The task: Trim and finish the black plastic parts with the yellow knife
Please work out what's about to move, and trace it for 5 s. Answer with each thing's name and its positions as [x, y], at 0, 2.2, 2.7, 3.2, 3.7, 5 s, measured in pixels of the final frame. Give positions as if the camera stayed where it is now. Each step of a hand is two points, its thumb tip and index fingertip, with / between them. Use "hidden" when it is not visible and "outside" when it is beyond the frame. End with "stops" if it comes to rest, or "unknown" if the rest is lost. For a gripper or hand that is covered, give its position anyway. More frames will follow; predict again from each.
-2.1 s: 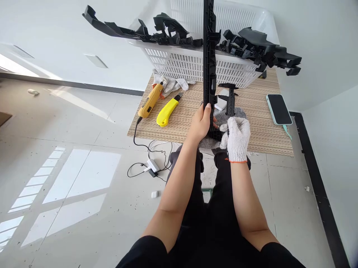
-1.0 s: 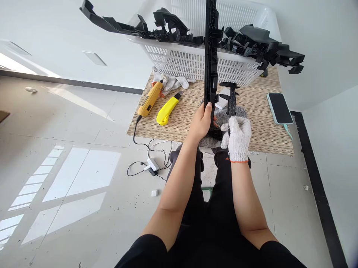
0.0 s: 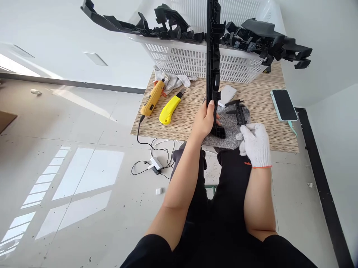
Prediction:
long black plastic trim part: [213, 61] [216, 68] [249, 71] [269, 121] [196, 149] [149, 8]
black caliper: [241, 119] [256, 105] stops
left hand: [213, 96]/[217, 108] [220, 122]/[219, 114] [219, 122]/[219, 105] [214, 122]/[212, 102] [196, 177]/[204, 159] outside/[126, 17]
right hand: [240, 123]/[246, 127] [213, 120]/[214, 110] [215, 114]/[213, 107] unknown

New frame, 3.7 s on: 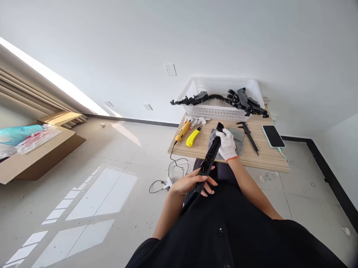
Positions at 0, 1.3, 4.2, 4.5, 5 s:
long black plastic trim part: [208, 162] [191, 93] stops
long curved black plastic trim part: [217, 97] [217, 97] hidden hidden [228, 100]
left hand: [208, 175]/[214, 170] [183, 92]/[179, 99] [210, 105]/[204, 96] [206, 104]/[203, 94] [228, 94]/[219, 95]
right hand: [218, 142]/[216, 134] [218, 135]/[218, 134] stops

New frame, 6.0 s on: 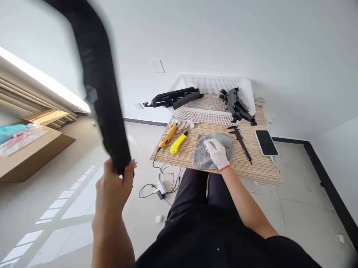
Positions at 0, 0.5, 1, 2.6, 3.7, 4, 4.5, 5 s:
black caliper: [242, 142] [242, 142] [242, 142] [242, 142] [242, 146] [242, 144] [237, 139] [225, 140]
long curved black plastic trim part: [101, 86] [118, 108] [134, 128] [200, 147] [203, 150] [203, 155] [201, 155] [197, 160]
right hand: [206, 142]/[204, 144] [193, 168]/[207, 138] [182, 184]/[186, 160] [191, 187]/[197, 184] [238, 146]/[242, 146] [240, 146]/[246, 145] [238, 145]/[242, 144] [226, 148]/[231, 146]

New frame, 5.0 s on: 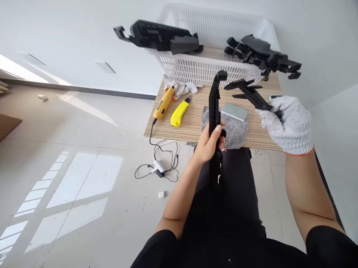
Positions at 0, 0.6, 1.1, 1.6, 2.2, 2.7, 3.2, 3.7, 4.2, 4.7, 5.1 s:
black caliper: [258, 100] [294, 114] [249, 107] [230, 104] [238, 96] [235, 87] [237, 92] [236, 93] [236, 95] [235, 96] [233, 96]
long curved black plastic trim part: [215, 130] [222, 175] [213, 158] [211, 147] [218, 128] [217, 129] stops
left hand: [223, 125]/[226, 127] [238, 177]/[240, 160] [224, 148]/[225, 144] [218, 135]/[219, 137] [230, 115]/[223, 119] [229, 106]/[222, 111] [228, 108]/[222, 112] [227, 107]/[222, 112] [231, 109]/[225, 115] stops
right hand: [259, 111]/[263, 110] [332, 144]/[305, 117] unknown

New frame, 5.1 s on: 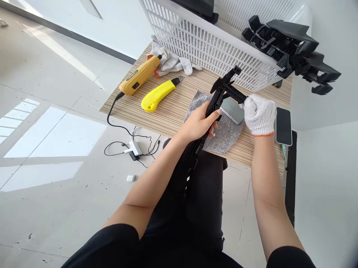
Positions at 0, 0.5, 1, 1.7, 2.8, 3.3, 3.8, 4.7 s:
black caliper: [234, 93] [234, 93] [236, 95] [239, 90] [231, 98] stops
left hand: [227, 108]/[215, 114] [228, 109]/[214, 115] [223, 110]/[217, 114] [225, 108]/[216, 114] [218, 106]/[212, 96] [220, 107]/[216, 102] [222, 108]/[218, 102] [221, 110]/[216, 104]
right hand: [246, 98]/[244, 109] [246, 93]/[248, 109] [254, 87]/[250, 103] [260, 87]/[251, 91] [250, 91]/[250, 81] [252, 91]/[255, 80] [252, 93]/[261, 77] [248, 91]/[265, 76]

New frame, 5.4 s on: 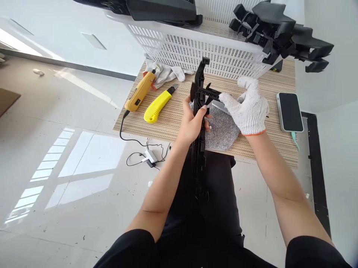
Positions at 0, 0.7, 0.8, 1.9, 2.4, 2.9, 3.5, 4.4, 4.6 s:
black caliper: [215, 95] [202, 104] [203, 105] [216, 102] [215, 109] [213, 111] [213, 111] [215, 116] [215, 115]
long curved black plastic trim part: [199, 130] [203, 127] [205, 123] [205, 134] [194, 123] [198, 114] [197, 120] [198, 128] [200, 133]
left hand: [206, 102]/[196, 95] [203, 106]/[211, 115] [211, 116]/[213, 116] [206, 211]/[212, 193] [207, 198]/[201, 186] [206, 196]/[198, 186] [203, 198]/[199, 186] [203, 201]/[203, 185] [205, 200]/[204, 186]
right hand: [225, 93]/[236, 82] [211, 114]/[207, 107] [214, 112]/[208, 103] [220, 110]/[221, 88] [222, 114]/[217, 98] [224, 115]/[216, 98] [221, 115]/[219, 101] [218, 120]/[218, 116] [214, 120]/[222, 120]

